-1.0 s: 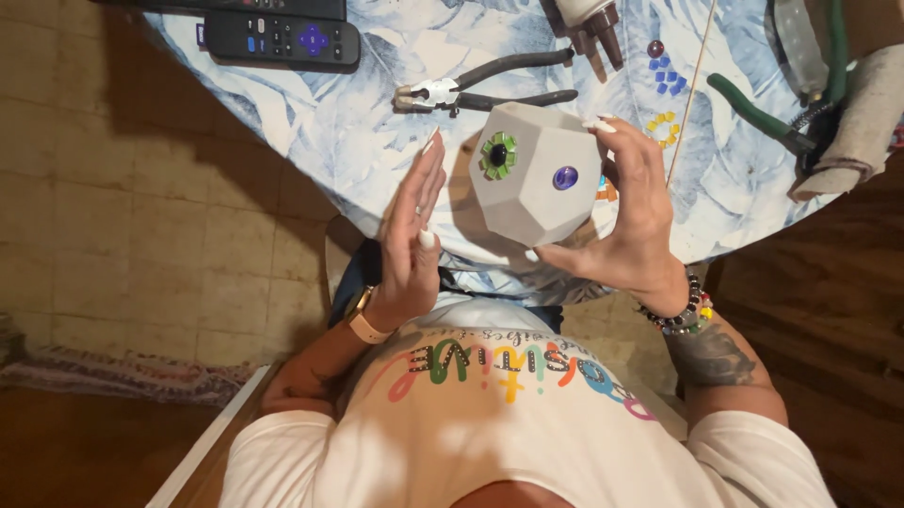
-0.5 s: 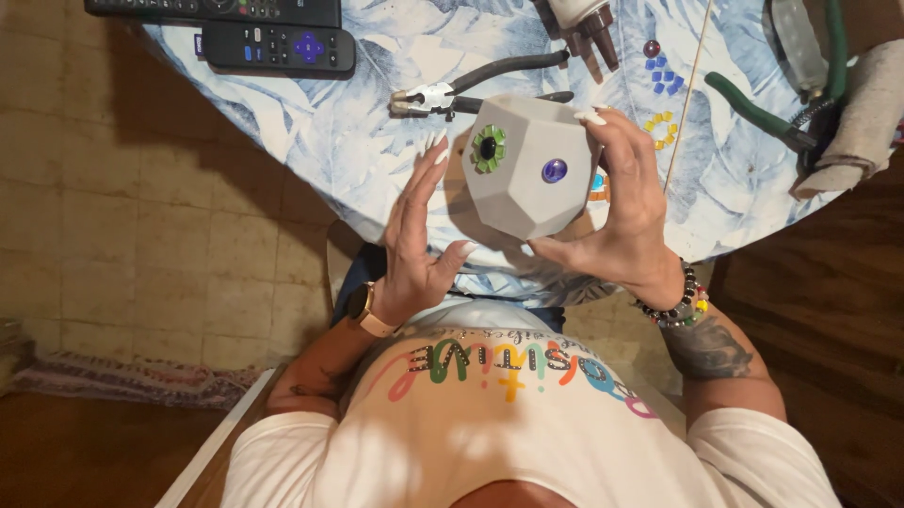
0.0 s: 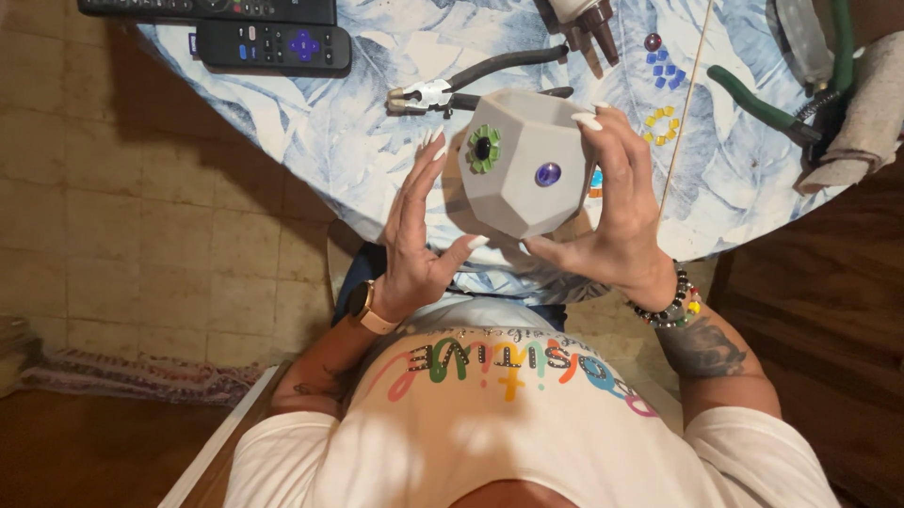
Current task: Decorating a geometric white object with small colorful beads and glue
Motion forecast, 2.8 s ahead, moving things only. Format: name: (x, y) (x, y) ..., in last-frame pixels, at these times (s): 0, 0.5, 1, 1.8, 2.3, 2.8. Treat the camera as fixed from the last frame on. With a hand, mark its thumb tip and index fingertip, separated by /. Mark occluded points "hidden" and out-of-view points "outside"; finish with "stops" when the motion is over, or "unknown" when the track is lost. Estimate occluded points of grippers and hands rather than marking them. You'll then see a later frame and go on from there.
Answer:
white geometric pot with bead decorations: (523, 164) (535, 202) (534, 219) (530, 194) (528, 176) (575, 168)
left hand: (481, 239)/(442, 155) (423, 188)/(480, 132) (435, 179)/(497, 157) (417, 187)/(457, 131) (516, 270)/(452, 124) (503, 260)/(437, 148)
right hand: (515, 216)/(590, 121) (532, 269)/(611, 171) (529, 276)/(609, 181) (528, 249)/(603, 138) (528, 228)/(595, 120) (566, 242)/(647, 107)

